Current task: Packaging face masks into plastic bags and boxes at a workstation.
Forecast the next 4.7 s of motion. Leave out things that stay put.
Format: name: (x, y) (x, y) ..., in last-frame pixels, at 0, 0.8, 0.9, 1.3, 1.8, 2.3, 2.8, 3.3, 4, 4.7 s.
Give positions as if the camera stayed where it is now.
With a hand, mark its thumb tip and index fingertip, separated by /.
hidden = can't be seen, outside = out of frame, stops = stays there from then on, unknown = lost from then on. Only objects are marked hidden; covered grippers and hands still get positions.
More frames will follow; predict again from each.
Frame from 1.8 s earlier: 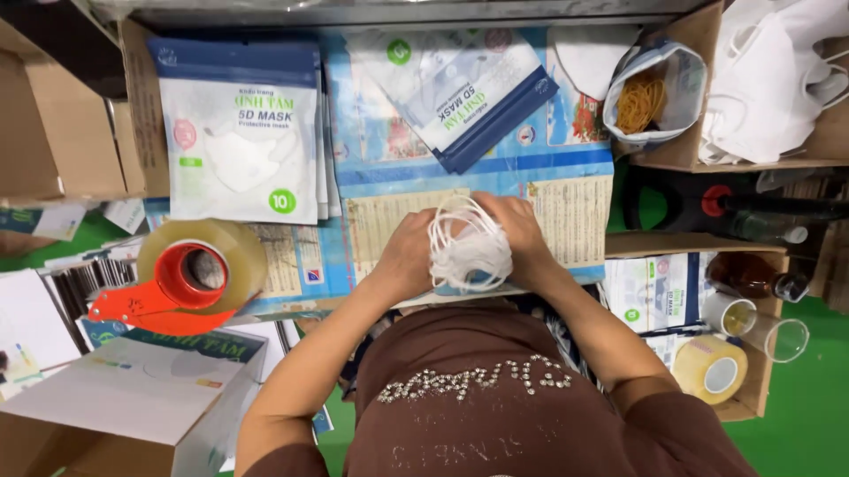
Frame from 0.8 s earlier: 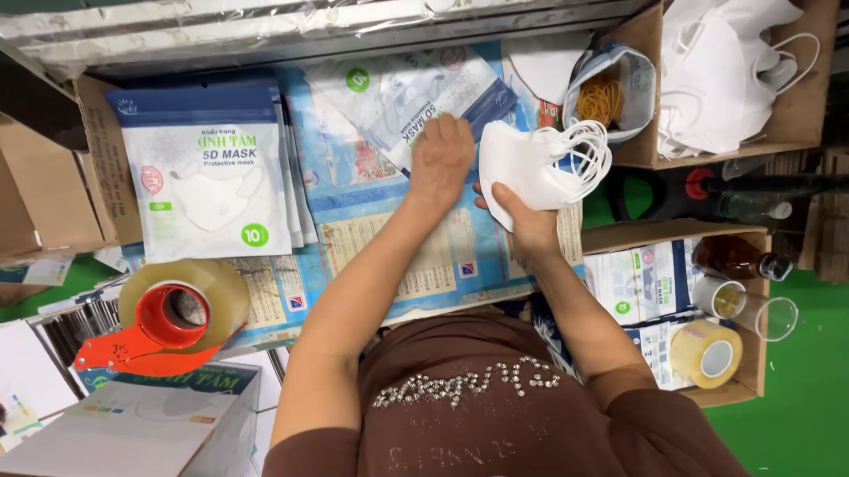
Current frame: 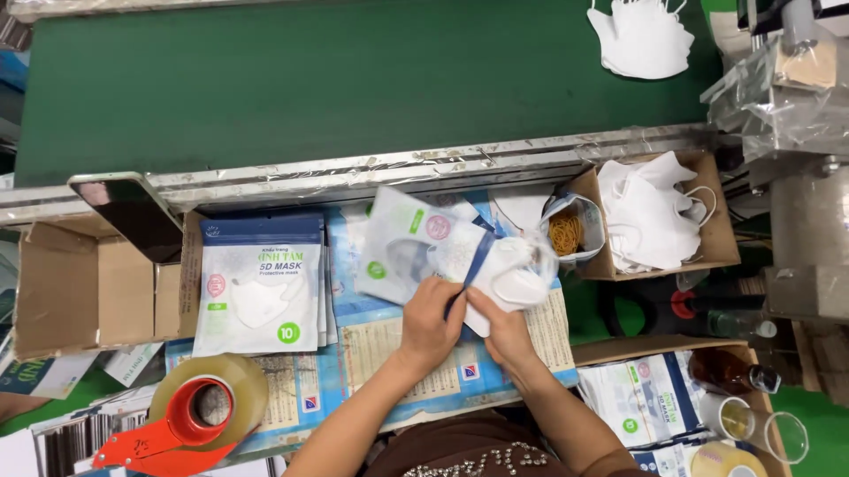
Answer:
blue and white mask pouch: (422, 249) (488, 368) (490, 368) (482, 360) (470, 348) (245, 280) (262, 274) hidden hidden hidden
stack of filled mask pouches: (263, 284) (263, 284) (263, 284) (263, 284) (263, 284) (263, 284) (270, 282) (372, 334) (372, 310) (233, 390)
left hand: (460, 295)/(456, 285) (500, 363)/(494, 318) (493, 361)/(492, 329) (487, 345)/(472, 345) (447, 317)/(434, 302) (234, 297)/(182, 280) (239, 294)/(219, 283) (352, 382)/(311, 315) (343, 340)/(359, 308) (189, 470)/(198, 445)
right hand: (475, 298)/(470, 280) (492, 373)/(488, 366) (496, 367)/(492, 358) (497, 354)/(495, 341) (534, 351)/(532, 348) (403, 338)/(394, 310) (269, 284)/(277, 271) (405, 367)/(395, 319) (460, 397)/(446, 281) (412, 230)/(408, 199)

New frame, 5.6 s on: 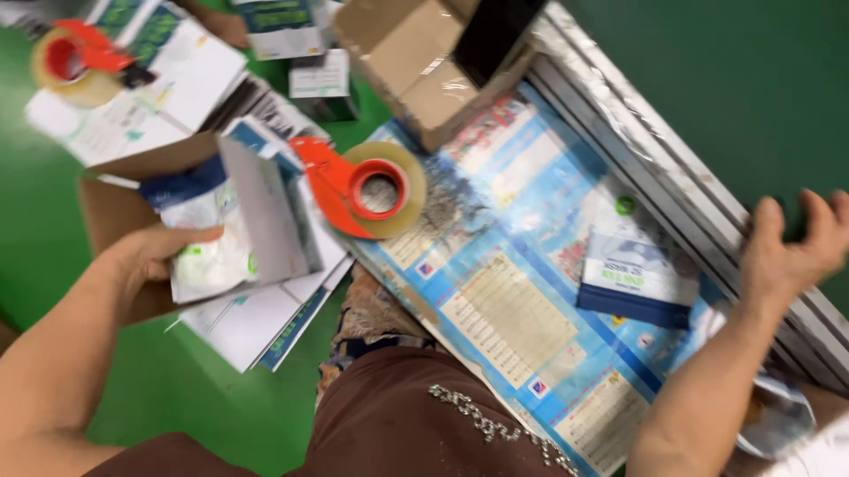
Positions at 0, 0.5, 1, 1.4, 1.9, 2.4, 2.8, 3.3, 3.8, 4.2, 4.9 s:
stack of white masks: outside outside outside outside outside (660, 363) (685, 379) (642, 425) (643, 435) (699, 380) (629, 417)
left hand: (221, 230)/(230, 229) (336, 178)/(339, 173) unknown
right hand: (776, 211)/(805, 201) (835, 209)/outside (825, 198)/outside outside (786, 341)/(800, 310) (586, 360)/(626, 330) (603, 380)/(645, 356) (590, 374)/(629, 356) (585, 384)/(612, 350) (629, 388)/(631, 361) (573, 391)/(586, 360)

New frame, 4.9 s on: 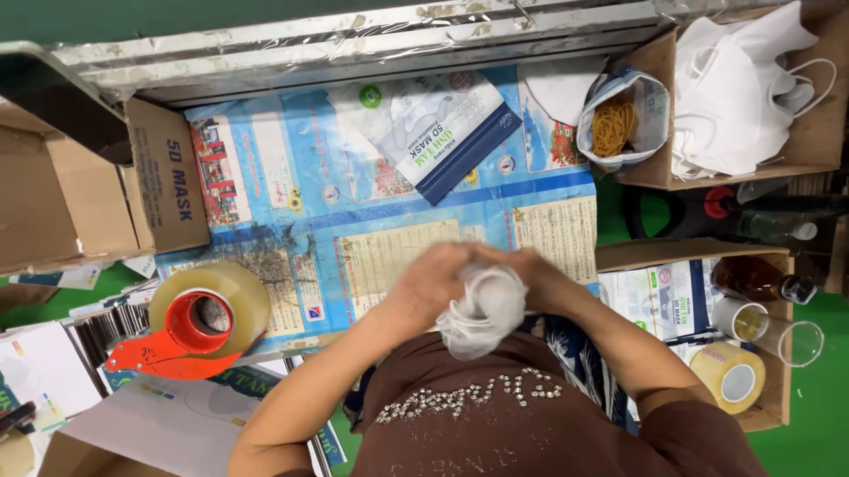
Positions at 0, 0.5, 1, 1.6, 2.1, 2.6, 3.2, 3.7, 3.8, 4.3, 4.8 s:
stack of white masks: (483, 307) (546, 182) (539, 192) (517, 196) (514, 269) hidden hidden hidden hidden hidden hidden
blue and white mask pouch: (435, 133) (454, 123) (449, 142) (437, 154) (455, 231) (475, 299) (503, 312) (465, 306) (458, 301) (452, 247) (281, 163)
left hand: (474, 285)/(480, 261) (472, 171)/(470, 163) (462, 183)/(466, 169) (450, 181)/(448, 171) (486, 255)/(473, 234) (525, 325)/(519, 284) (503, 322)/(483, 307) (480, 300)/(477, 288) (474, 292)/(467, 285) (413, 238)/(400, 227) (291, 186)/(227, 148)
right hand: (489, 288)/(474, 255) (511, 196)/(510, 174) (508, 203)/(511, 181) (493, 210)/(491, 188) (488, 246)/(489, 225) (505, 294)/(501, 262) (496, 298)/(490, 244) (491, 297)/(488, 282) (486, 302)/(486, 289) (514, 265)/(514, 272) (456, 295)/(460, 281)

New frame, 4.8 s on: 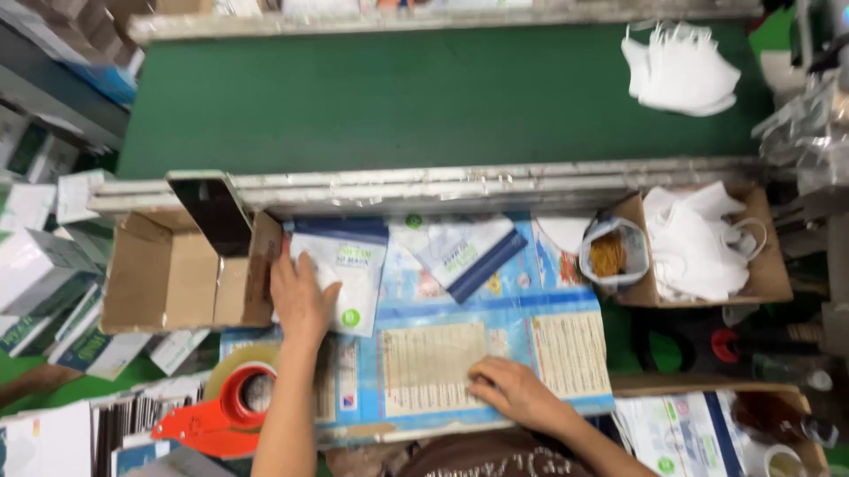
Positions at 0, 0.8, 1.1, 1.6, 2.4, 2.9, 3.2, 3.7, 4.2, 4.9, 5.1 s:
stack of white masks: (681, 72) (681, 72) (681, 72) (681, 72) (454, 225) (425, 355) (437, 329) (438, 355) (526, 287) (530, 278) (526, 272)
left hand: (343, 290)/(305, 257) (440, 322)/(424, 296) (440, 321)/(424, 293) (437, 318)/(424, 295) (430, 319)/(407, 284) (446, 374)/(436, 340) (396, 366)/(426, 338) (452, 388)/(451, 360) (454, 303)/(452, 284) (469, 291)/(466, 290) (470, 278)/(467, 279)
right hand: (471, 390)/(475, 379) (468, 320)/(462, 291) (447, 318)/(442, 283) (450, 151)/(472, 92) (500, 241)/(492, 221) (453, 380)/(452, 339) (483, 374)/(480, 351) (461, 379)/(459, 341) (509, 322)/(502, 312) (501, 311)/(504, 292) (495, 309)/(493, 296)

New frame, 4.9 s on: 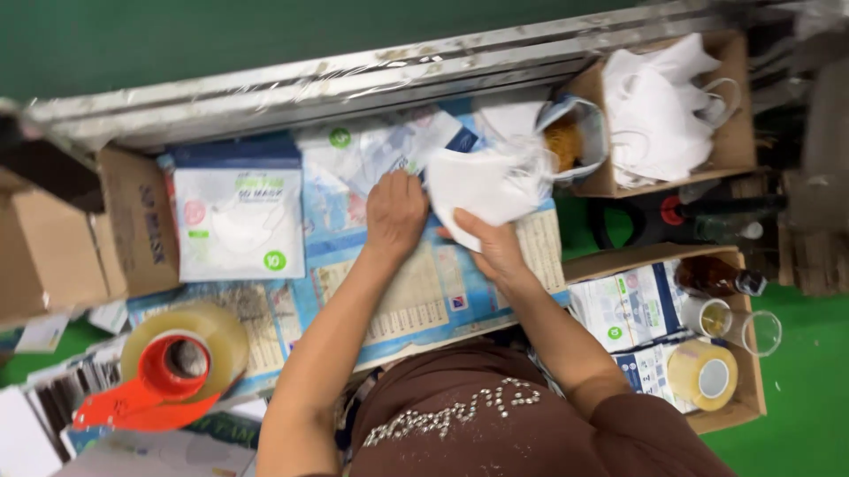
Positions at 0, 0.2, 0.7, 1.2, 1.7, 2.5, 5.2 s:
stack of white masks: (484, 188) (468, 180) (466, 266) hidden hidden hidden hidden
blue and white mask pouch: (405, 152) (394, 147) (397, 202) (436, 279) (433, 310) (433, 278) (229, 219)
left hand: (416, 193)/(413, 193) (412, 182)/(409, 185) (451, 254)/(430, 229) (479, 311)/(465, 279) (445, 285)/(436, 270) (414, 266)/(404, 268) unknown
right hand: (456, 212)/(458, 187) (450, 209)/(446, 193) (458, 256)/(455, 235) (460, 288)/(452, 276) (466, 277)/(460, 256) (464, 290)/(468, 287) outside

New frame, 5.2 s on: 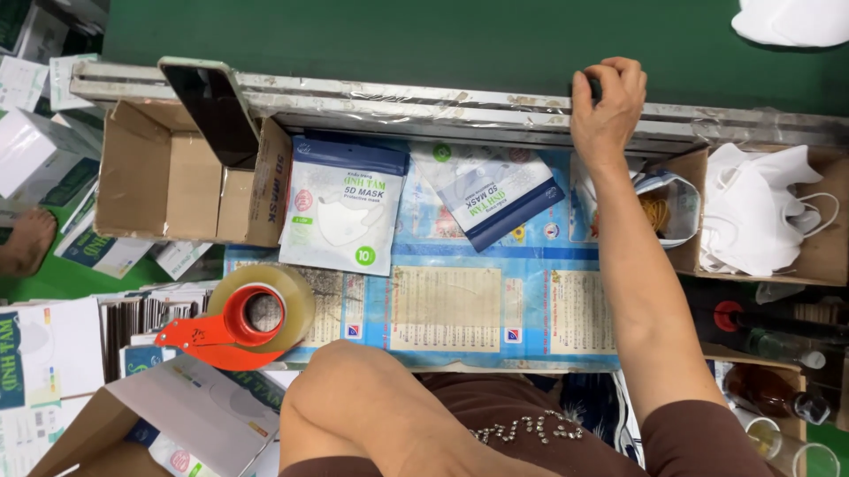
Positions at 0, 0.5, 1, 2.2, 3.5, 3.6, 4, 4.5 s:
stack of white masks: (791, 21) (791, 21) hidden outside (466, 258) (464, 259) (460, 262) (455, 268)
single white mask: (606, 184) (606, 184) (606, 184) (606, 184) (609, 183) (603, 177) (592, 208) (584, 205)
right hand: (580, 79)/(588, 77) (584, 78)/(594, 77) (592, 77)/(600, 78) (596, 18)/outside (588, 199)/(587, 178) (588, 196)/(587, 180) (529, 261)/(526, 244) (570, 241)/(564, 218)

